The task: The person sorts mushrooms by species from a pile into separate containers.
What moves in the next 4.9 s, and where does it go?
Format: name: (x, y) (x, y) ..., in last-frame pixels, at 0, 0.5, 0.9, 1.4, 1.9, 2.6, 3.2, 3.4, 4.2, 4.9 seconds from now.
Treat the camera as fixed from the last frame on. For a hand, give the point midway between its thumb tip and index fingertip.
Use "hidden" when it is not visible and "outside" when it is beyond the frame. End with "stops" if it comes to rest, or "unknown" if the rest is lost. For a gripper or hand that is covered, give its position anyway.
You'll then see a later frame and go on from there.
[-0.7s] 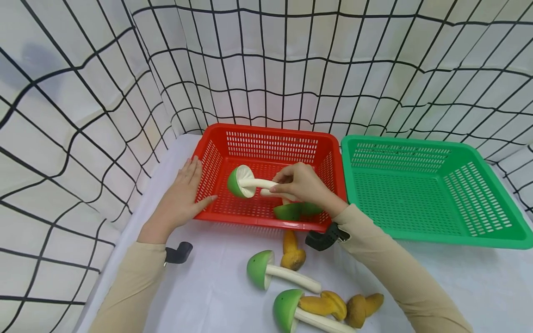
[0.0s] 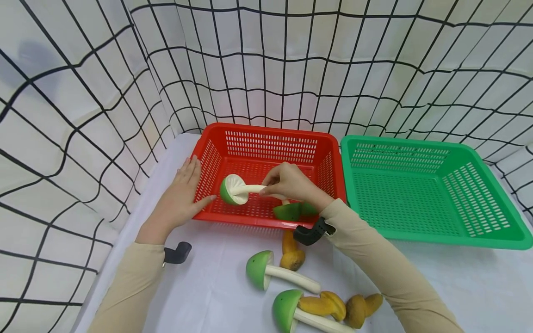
green-capped mushroom with white stem: (243, 190) (244, 199) (246, 203) (247, 203) (249, 200) stops
right hand: (252, 192) (250, 199) (251, 203) (251, 202) (256, 195) (282, 195) (316, 227) (324, 242) (347, 294) (341, 324)

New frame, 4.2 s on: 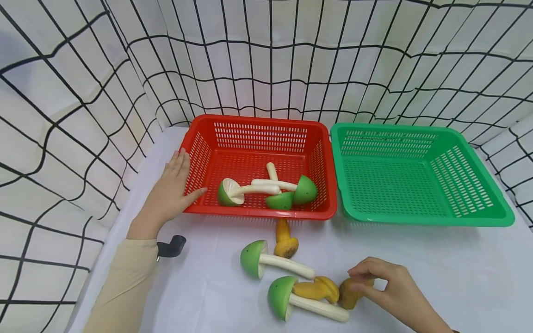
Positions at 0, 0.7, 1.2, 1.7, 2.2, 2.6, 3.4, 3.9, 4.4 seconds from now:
green-capped mushroom with white stem: (298, 302) (298, 302) (298, 302) (298, 302) (297, 301) (297, 298) (295, 297) (292, 295) (292, 292)
right hand: (338, 279) (333, 308) (325, 310) (319, 311) (319, 310) (316, 306) (312, 306) (307, 306) (308, 301)

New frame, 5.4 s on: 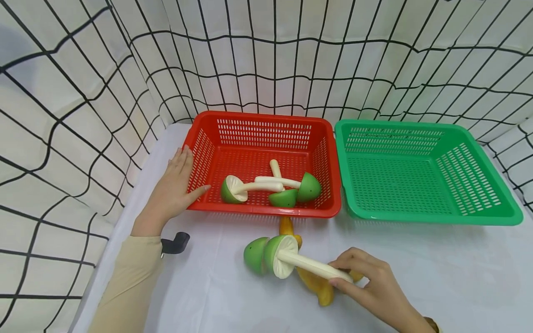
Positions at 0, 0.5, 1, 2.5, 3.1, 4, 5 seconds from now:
green-capped mushroom with white stem: (298, 262) (298, 249) (300, 242) (286, 194) (283, 177) (282, 165) (294, 163)
right hand: (318, 276) (321, 265) (321, 257) (304, 208) (297, 188) (292, 172) (296, 168)

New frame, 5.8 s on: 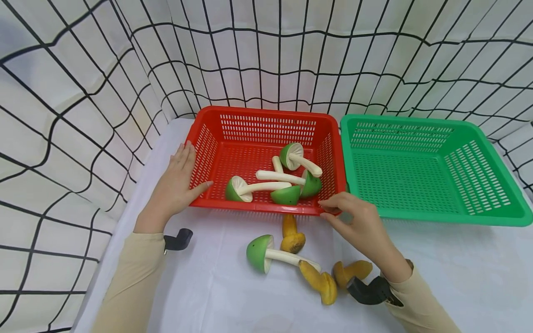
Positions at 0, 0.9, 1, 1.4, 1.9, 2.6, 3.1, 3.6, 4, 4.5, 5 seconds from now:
green-capped mushroom with white stem: (275, 255) (275, 255) (275, 255) (275, 255) (275, 255) (275, 255) (277, 254) (278, 248) (275, 246) (275, 239) (278, 216)
right hand: (311, 211) (311, 250) (310, 253) (306, 262) (303, 265) (298, 267) (301, 258) (303, 254) (303, 252) (302, 247) (307, 229)

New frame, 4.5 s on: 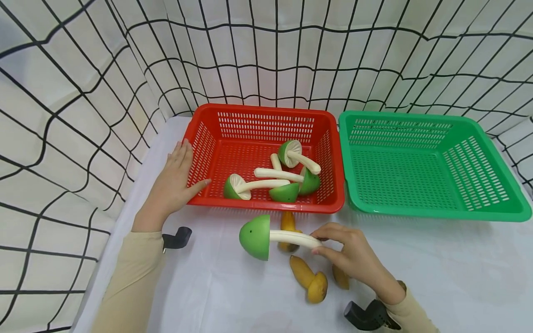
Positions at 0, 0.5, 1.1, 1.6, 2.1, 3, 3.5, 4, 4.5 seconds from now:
green-capped mushroom with white stem: (273, 237) (276, 214) (277, 194) (268, 175) (262, 169) (250, 164) (243, 171) (243, 165) (248, 164)
right hand: (301, 245) (305, 226) (305, 210) (294, 194) (287, 183) (272, 172) (266, 172) stops

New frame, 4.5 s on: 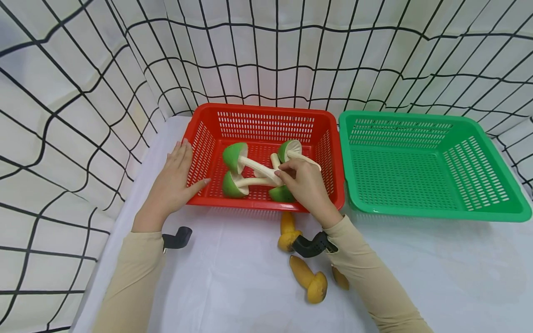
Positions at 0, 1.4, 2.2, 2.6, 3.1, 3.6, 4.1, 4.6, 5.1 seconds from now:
green-capped mushroom with white stem: (248, 164) (265, 155) stops
left hand: (191, 162) (191, 162) (193, 161) (191, 158) (225, 183) (296, 271) (298, 273) (299, 269) (302, 270)
right hand: (267, 170) (400, 184) (473, 169) stops

